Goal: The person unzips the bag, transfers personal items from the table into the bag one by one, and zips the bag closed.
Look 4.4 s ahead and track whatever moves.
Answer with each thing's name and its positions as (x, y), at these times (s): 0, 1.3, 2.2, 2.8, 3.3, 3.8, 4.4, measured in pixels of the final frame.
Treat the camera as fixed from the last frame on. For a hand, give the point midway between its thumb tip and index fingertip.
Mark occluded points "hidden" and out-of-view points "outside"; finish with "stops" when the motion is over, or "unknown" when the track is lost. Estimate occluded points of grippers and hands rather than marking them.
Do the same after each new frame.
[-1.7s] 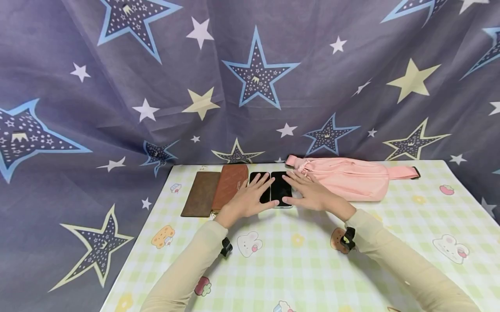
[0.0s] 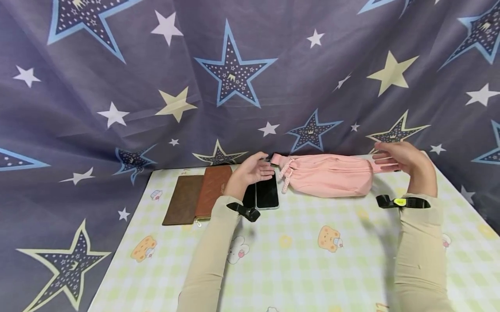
pink waist bag: (328, 175) (328, 173) (325, 163) (320, 171) (318, 174) (316, 177) (317, 178)
left hand: (263, 160) (279, 164) (273, 160) (268, 168) (270, 170) stops
right hand: (367, 146) (359, 162) unknown

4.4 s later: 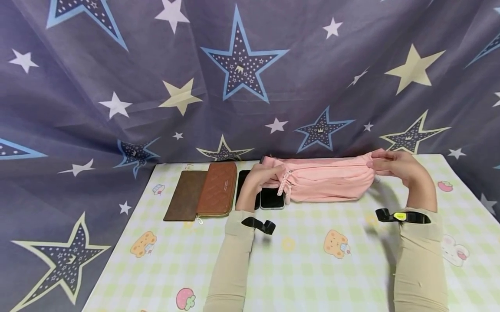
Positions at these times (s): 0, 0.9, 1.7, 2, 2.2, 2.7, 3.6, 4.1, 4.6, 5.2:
right hand: (361, 158) (359, 160) (347, 146) (302, 154) (277, 170) (272, 188) (271, 194) (271, 195) (272, 194) (278, 180)

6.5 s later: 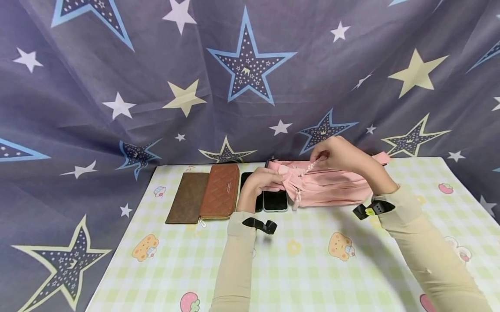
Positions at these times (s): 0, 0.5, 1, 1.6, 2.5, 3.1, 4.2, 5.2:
right hand: (309, 164) (315, 162) (319, 161) (324, 159) (346, 155) (356, 153) (372, 155) (372, 155)

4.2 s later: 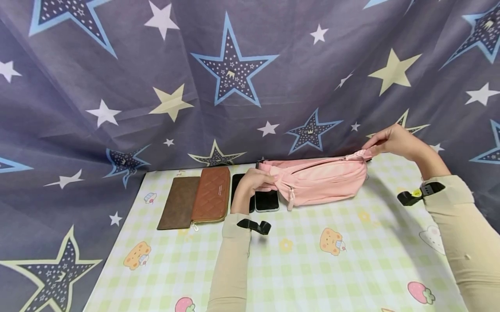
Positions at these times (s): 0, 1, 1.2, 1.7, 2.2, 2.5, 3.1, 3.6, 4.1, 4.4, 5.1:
left hand: (271, 178) (271, 178) (271, 178) (271, 178) (271, 179) (270, 179) (271, 178) (270, 180) (269, 182) (270, 184) (286, 166)
right hand: (357, 151) (357, 151) (360, 151) (363, 151) (369, 154) (374, 155) (375, 159) (360, 151) (334, 170) stops

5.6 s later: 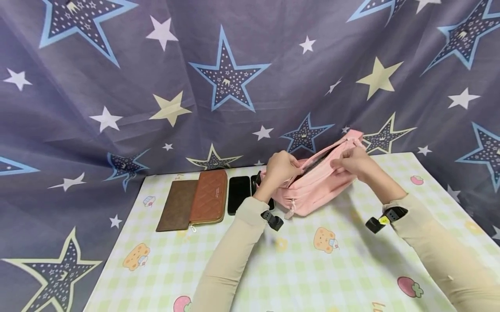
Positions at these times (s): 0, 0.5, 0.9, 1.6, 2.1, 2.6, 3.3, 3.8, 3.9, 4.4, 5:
pink waist bag: (316, 179) (327, 156) (331, 146) (303, 183) (298, 192) (298, 193) (296, 192) stops
left hand: (295, 169) (303, 165) (310, 153) (289, 173) (280, 179) (272, 183) (265, 186) (265, 188) (265, 187) (258, 177) (195, 161)
right hand: (327, 164) (331, 143) (331, 126) (302, 156) (294, 169) (300, 168) (295, 174) stops

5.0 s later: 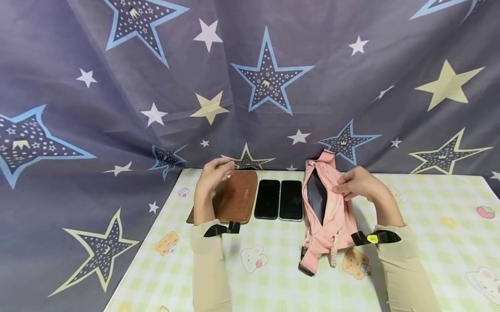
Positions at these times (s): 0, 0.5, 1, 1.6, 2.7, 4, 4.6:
left hand: (227, 161) (221, 177) (224, 190) (223, 193) (224, 192) (225, 188) (228, 186)

